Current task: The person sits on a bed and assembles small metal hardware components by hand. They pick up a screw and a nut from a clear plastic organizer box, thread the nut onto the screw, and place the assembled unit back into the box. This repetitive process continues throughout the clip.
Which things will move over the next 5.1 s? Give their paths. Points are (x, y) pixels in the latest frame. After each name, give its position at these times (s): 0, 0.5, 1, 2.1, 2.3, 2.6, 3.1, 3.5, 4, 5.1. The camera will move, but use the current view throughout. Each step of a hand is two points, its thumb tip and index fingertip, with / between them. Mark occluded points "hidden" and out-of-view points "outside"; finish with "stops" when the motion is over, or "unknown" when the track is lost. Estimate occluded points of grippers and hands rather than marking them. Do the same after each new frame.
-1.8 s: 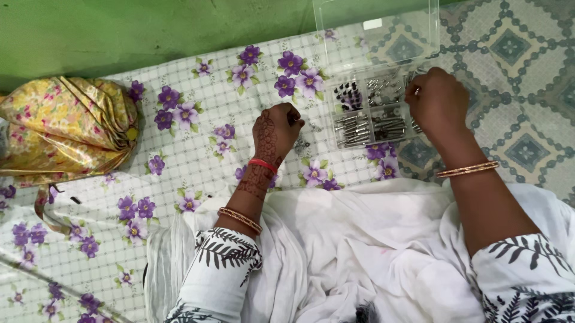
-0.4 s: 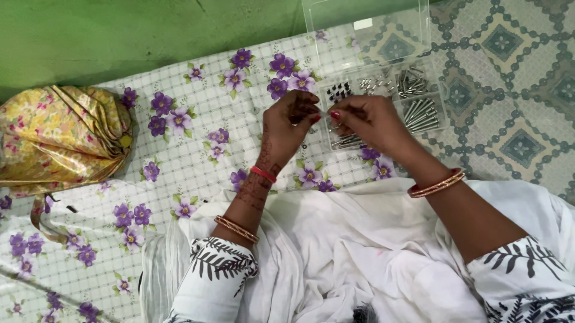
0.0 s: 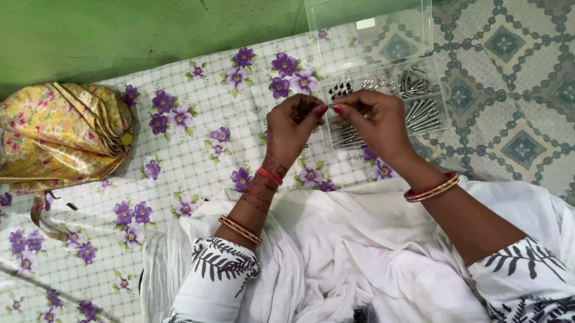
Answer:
small silver screw: (331, 107) (329, 108) (333, 111) (331, 109) (332, 107) (332, 108) (382, 73) (388, 108) (392, 101) (330, 111)
left hand: (320, 109)/(321, 106) (323, 114)/(325, 113) (324, 113)/(328, 109) (327, 111)/(326, 108) (327, 111)/(326, 107) (326, 112)/(322, 109) (310, 125)/(306, 124) (297, 137)/(295, 136) (302, 133)/(297, 131) (327, 115)/(321, 86)
right hand: (340, 108)/(336, 102) (341, 114)/(332, 106) (341, 109)/(338, 102) (339, 111)/(334, 106) (341, 107)/(336, 104) (338, 109)/(334, 104) (386, 75)/(384, 68) (394, 108)/(390, 103) (398, 99)/(393, 99) (338, 114)/(331, 108)

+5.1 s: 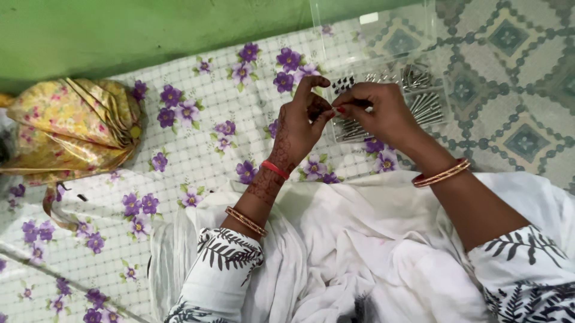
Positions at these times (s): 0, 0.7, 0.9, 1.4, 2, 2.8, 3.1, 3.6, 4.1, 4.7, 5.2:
small silver screw: (334, 108) (375, 95) (413, 86) (419, 95) (413, 88) (388, 86) (374, 95) (349, 109) (374, 105) (379, 95) (377, 97)
tiny silver nut: (332, 110) (368, 91) (406, 83) (413, 92) hidden hidden hidden hidden hidden hidden hidden
tiny silver nut: hidden hidden hidden hidden hidden hidden hidden (341, 108) (373, 108) (373, 93) (373, 96)
left hand: (332, 111)/(325, 83) (364, 94)/(364, 89) (403, 78)/(403, 74) (410, 88)/(406, 89) (302, 140)/(291, 133) (298, 139)/(287, 134) (296, 136)/(289, 137) (337, 111)/(332, 94) (373, 106)/(371, 102) (371, 96)/(368, 93) (375, 94)/(374, 89)
right hand: (342, 111)/(335, 105) (390, 91)/(388, 85) (422, 88)/(420, 80) (428, 100)/(425, 98) (412, 92)/(419, 94) (392, 92)/(390, 86) (378, 102)/(375, 95) (361, 111)/(354, 103) (382, 109)/(377, 103) (388, 99)/(386, 91) (387, 103)/(386, 99)

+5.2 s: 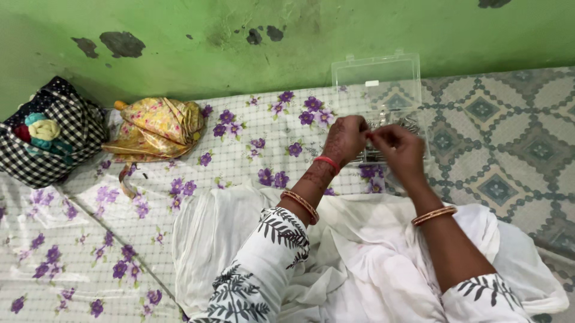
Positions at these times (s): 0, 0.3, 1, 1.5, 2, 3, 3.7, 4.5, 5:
small silver screw: (367, 134) (379, 136) (390, 141) (382, 139) (344, 139) (357, 145) (438, 112) (426, 113) (422, 114)
left hand: (368, 132)/(367, 129) (363, 134)/(364, 129) (307, 165)/(306, 163) (309, 168)/(309, 166) (343, 134)/(344, 134) (354, 145)/(354, 148) (336, 111)/(338, 117) (336, 136)/(344, 134) (330, 128)/(332, 126)
right hand: (375, 139)/(375, 136) (381, 139)/(382, 139) (395, 144)/(390, 144) (385, 142)/(383, 140) (351, 145)/(346, 139) (362, 148)/(361, 143) (442, 111)/(441, 109) (430, 116)/(427, 112) (425, 117)/(423, 112)

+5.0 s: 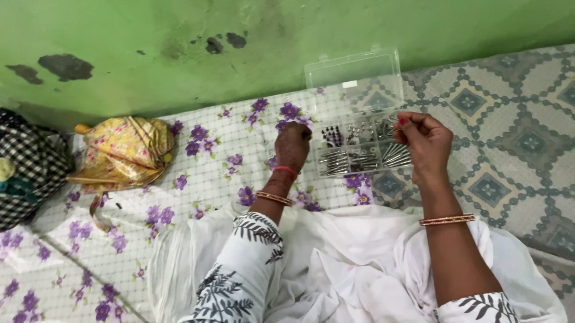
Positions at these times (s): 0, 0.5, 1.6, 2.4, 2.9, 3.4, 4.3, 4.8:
small silver screw: (399, 118) (387, 125) (379, 126) (373, 130) (342, 146) (338, 140) (306, 167) (320, 155)
tiny silver nut: hidden hidden hidden hidden (339, 147) (337, 136) (307, 159) (321, 147)
left hand: (307, 135)/(309, 134) (283, 169)/(278, 155) (269, 160)/(265, 148) (282, 157)/(282, 154) (337, 150)/(338, 144) (336, 137)/(335, 133) (313, 152)/(309, 145) (324, 145)/(318, 137)
right hand: (403, 120)/(400, 116) (392, 128)/(389, 123) (385, 129)/(381, 124) (379, 134)/(374, 129) (349, 147)/(344, 147) (344, 143)/(341, 139) (312, 169)/(311, 159) (329, 160)/(327, 150)

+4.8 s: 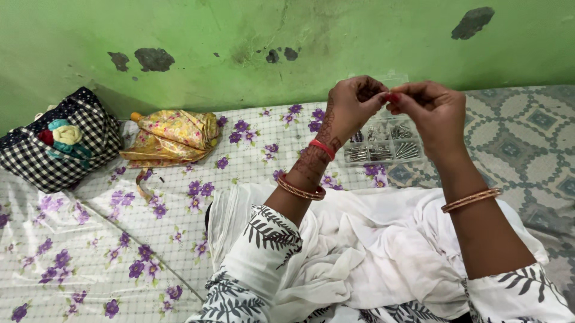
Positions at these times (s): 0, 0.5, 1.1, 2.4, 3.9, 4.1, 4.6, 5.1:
small silver screw: (390, 93) (386, 107) (395, 142) (400, 133) (348, 90) (351, 97) (332, 148) (336, 130)
left hand: (386, 96)/(381, 93) (375, 110)/(376, 98) (332, 159)/(328, 156) (327, 175)/(328, 169) (343, 96)/(341, 83) (342, 106)/(342, 95) (320, 177)/(315, 167) (321, 155)/(322, 155)
right hand: (396, 95)/(395, 90) (391, 108)/(392, 107) (396, 145)/(394, 142) (405, 134)/(402, 130) (352, 94)/(350, 88) (354, 99)/(354, 96) (334, 152)/(333, 150) (339, 134)/(337, 131)

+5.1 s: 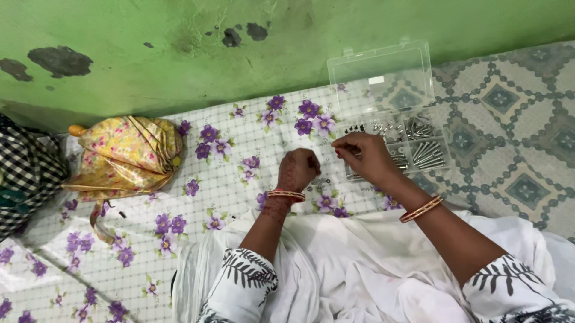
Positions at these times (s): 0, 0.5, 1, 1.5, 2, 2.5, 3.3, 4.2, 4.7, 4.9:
small silver screw: (332, 145) (338, 131) (342, 124) (341, 123) (343, 128) (342, 128) (342, 128) (371, 112) (403, 144) (400, 145)
left hand: (315, 169)/(316, 168) (332, 132)/(328, 114) (333, 128)/(342, 127) (334, 129)/(335, 126) (338, 130)/(335, 128) (340, 132)/(337, 128) (340, 134)/(338, 130) (314, 184)/(300, 176) (309, 182)/(306, 178) (308, 177)/(306, 174)
right hand: (337, 151)/(334, 145) (344, 133)/(342, 126) (349, 128)/(350, 122) (350, 127)/(345, 117) (349, 130)/(348, 126) (349, 131)/(346, 122) (352, 131)/(348, 123) (379, 112)/(378, 108) (404, 146)/(406, 143) (403, 147)/(405, 145)

